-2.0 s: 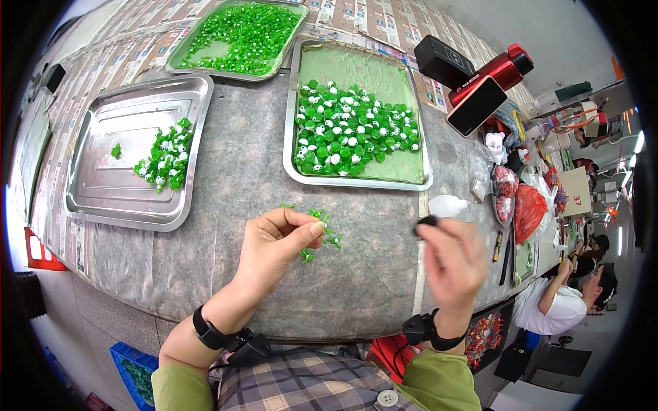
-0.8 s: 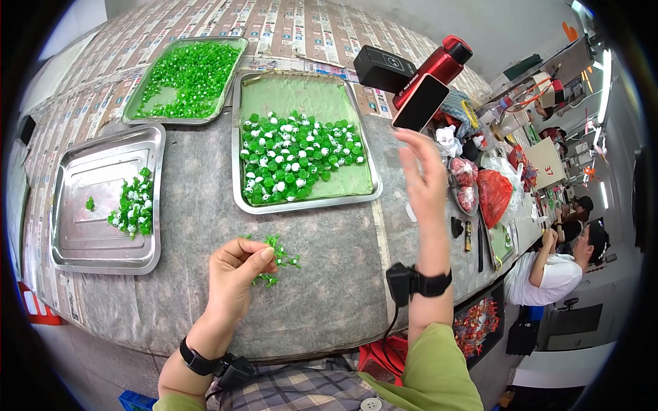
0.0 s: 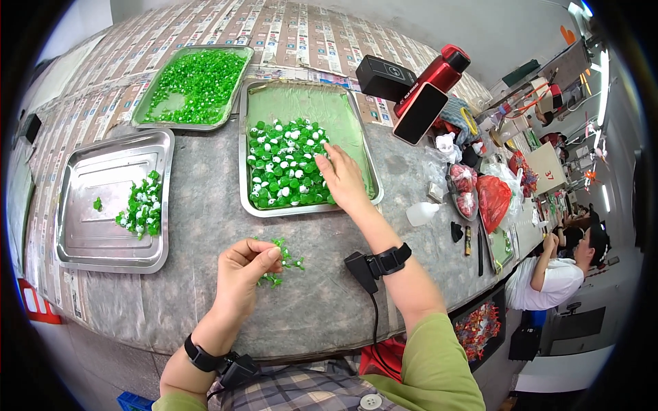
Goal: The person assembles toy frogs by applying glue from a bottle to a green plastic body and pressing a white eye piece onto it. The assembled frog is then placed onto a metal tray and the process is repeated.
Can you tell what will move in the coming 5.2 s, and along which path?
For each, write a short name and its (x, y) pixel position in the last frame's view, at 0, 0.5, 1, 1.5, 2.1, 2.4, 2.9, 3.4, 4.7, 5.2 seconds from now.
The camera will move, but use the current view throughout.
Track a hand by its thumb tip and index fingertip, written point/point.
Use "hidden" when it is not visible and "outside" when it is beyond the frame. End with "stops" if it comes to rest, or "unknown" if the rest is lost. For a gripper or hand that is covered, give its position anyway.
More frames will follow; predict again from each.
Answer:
green plastic frog body: (280, 250) (278, 251) (280, 252) (281, 256) (285, 257) (285, 260) (286, 264) (287, 264) hidden hidden
green and white frog head: hidden (371, 182) (371, 185) (290, 255) (295, 256) (293, 259) (294, 262) (294, 261) hidden hidden
left hand: (273, 250)/(274, 251) (271, 250)/(272, 250) (274, 252)/(275, 251) (271, 255)/(275, 251) (278, 259)/(277, 253) (283, 265)/(280, 260) (286, 270)/(281, 263) (286, 269)/(281, 264) (259, 248)/(263, 241) (264, 252)/(267, 247)
right hand: (320, 161)/(329, 146) (373, 184)/(375, 180) (372, 195)/(373, 185) (297, 263)/(287, 247) (303, 260)/(296, 246) (301, 262)/(292, 250) (303, 261)/(290, 252) (303, 259)/(290, 250) (455, 207)/(461, 201) (417, 212)/(420, 197)

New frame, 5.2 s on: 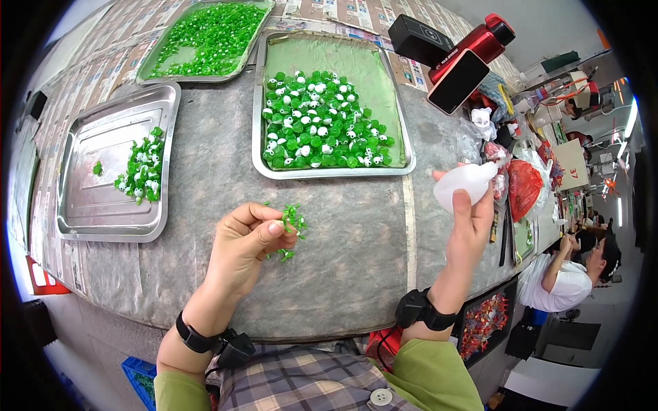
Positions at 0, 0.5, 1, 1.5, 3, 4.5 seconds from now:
white plastic glue bottle: (463, 186) (406, 241) (384, 240) (392, 228) (453, 194) (453, 194)
green plastic frog body: (285, 223) (295, 229) (296, 231) (295, 228) stops
left hand: (275, 222)/(280, 215) (285, 228)/(289, 224) (286, 229)/(292, 226) (285, 227)/(292, 228) (284, 224)/(283, 214) (285, 226)/(288, 216)
right hand: (460, 190)/(461, 172) (386, 280)/(424, 211) (353, 271)/(400, 215) (389, 255)/(413, 208) (469, 181)/(481, 175) (316, 231)/(314, 212)

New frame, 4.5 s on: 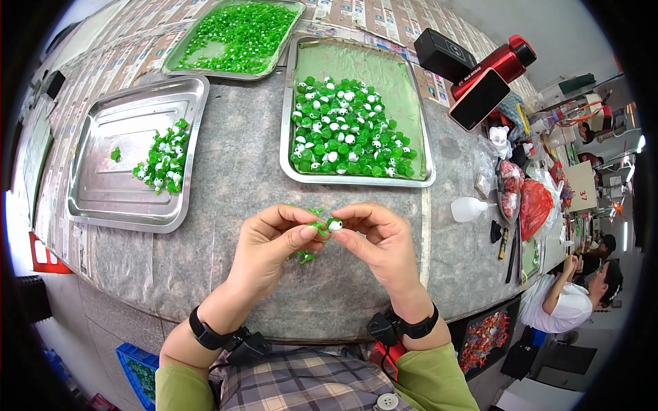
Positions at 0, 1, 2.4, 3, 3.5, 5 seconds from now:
white plastic glue bottle: (468, 209) (468, 209) (468, 209) (468, 209) (468, 209) (410, 239)
green plastic frog body: (319, 227) (323, 227) (215, 167) hidden hidden hidden
green and white frog head: (334, 224) (336, 228) (222, 161) hidden hidden hidden
green plastic frog body: hidden hidden hidden (327, 234) (309, 218) (314, 225)
left hand: (310, 228)/(313, 219) (312, 229)/(314, 219) (224, 179)/(219, 172) (318, 240)/(321, 227) (302, 221)/(310, 208) (304, 224)/(309, 223)
right hand: (340, 236)/(339, 217) (343, 239)/(342, 218) (342, 231)/(345, 222) (343, 235)/(349, 231) (490, 214)/(492, 214) (397, 264)/(426, 225)

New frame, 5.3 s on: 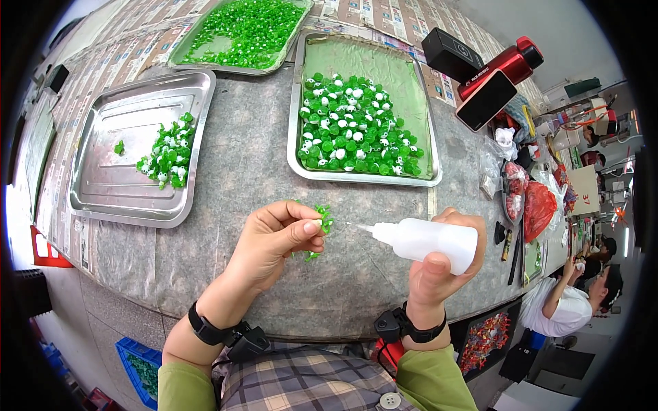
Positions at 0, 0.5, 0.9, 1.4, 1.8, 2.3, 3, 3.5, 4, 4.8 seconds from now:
white plastic glue bottle: (429, 242) (411, 241) (484, 195) (477, 207) stops
green plastic frog body: (320, 223) (318, 219) (310, 217) (314, 218) (317, 219) (325, 225) (326, 230) (331, 236) (212, 161) hidden
green and white frog head: hidden hidden hidden hidden (422, 163) (340, 229) (336, 229) (340, 235) (221, 155) hidden
left hand: (311, 222)/(315, 218) (311, 221)/(311, 208) (305, 219)/(305, 209) unknown
right hand: (432, 263)/(440, 224) (402, 257)/(427, 224) (481, 194)/(489, 184) (472, 182)/(480, 176) (421, 175)/(422, 161) (346, 237)/(335, 217) (345, 238)/(340, 218) (348, 237)/(336, 221) (355, 217)/(357, 208) (342, 241)/(342, 233)

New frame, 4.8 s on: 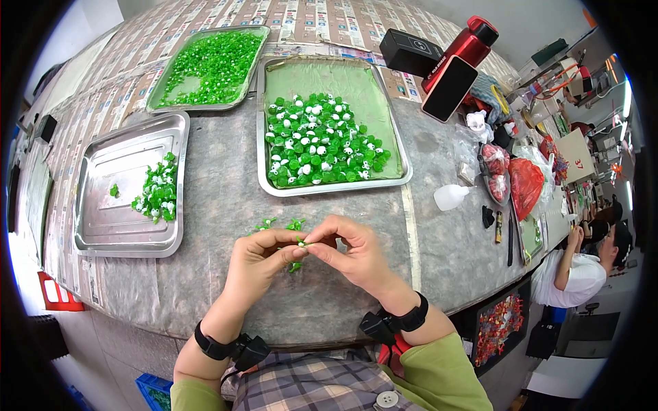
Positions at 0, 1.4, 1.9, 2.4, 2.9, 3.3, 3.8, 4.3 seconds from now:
white plastic glue bottle: (450, 196) (395, 216) (366, 240) (373, 233) (367, 237) (361, 237) (449, 185) hidden
green plastic frog body: (301, 244) (283, 236) (283, 236) (283, 235) (280, 233) (278, 232) (274, 229) hidden
left hand: (299, 250)/(301, 236) (273, 236)/(278, 230) (273, 234)/(279, 231) (272, 234)/(278, 234) (274, 234)/(277, 225) (274, 233)/(275, 224) (269, 231)/(270, 223) unknown
right hand: (312, 248)/(312, 241) (380, 248)/(406, 198) (344, 261)/(374, 222) (355, 255)/(382, 217) (355, 252)/(381, 221) (355, 251)/(378, 217) (443, 188)/(451, 174) (402, 160)/(402, 146)

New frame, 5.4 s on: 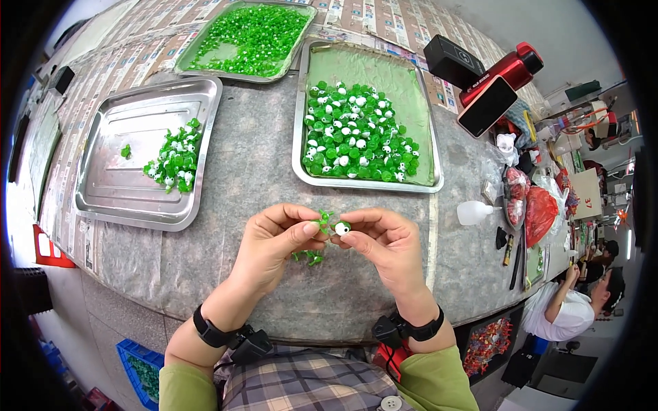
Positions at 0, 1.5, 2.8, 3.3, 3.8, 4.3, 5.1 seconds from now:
white plastic glue bottle: (474, 213) (474, 213) (477, 209) (447, 229) (414, 246) (420, 240) (411, 247)
green plastic frog body: hidden (323, 243) (310, 226) (321, 228) (320, 229) (321, 228) hidden
left hand: (310, 225)/(317, 217) (200, 168)/(187, 155) (306, 220)/(310, 217) (311, 226)/(319, 217) (312, 227)/(316, 224) (311, 227)/(316, 226) unknown
right hand: (346, 238)/(342, 219) (339, 238)/(339, 231) (469, 212)/(478, 200) (438, 257)/(461, 211) (387, 272)/(431, 225) (395, 268)/(437, 225) (390, 268)/(429, 228)

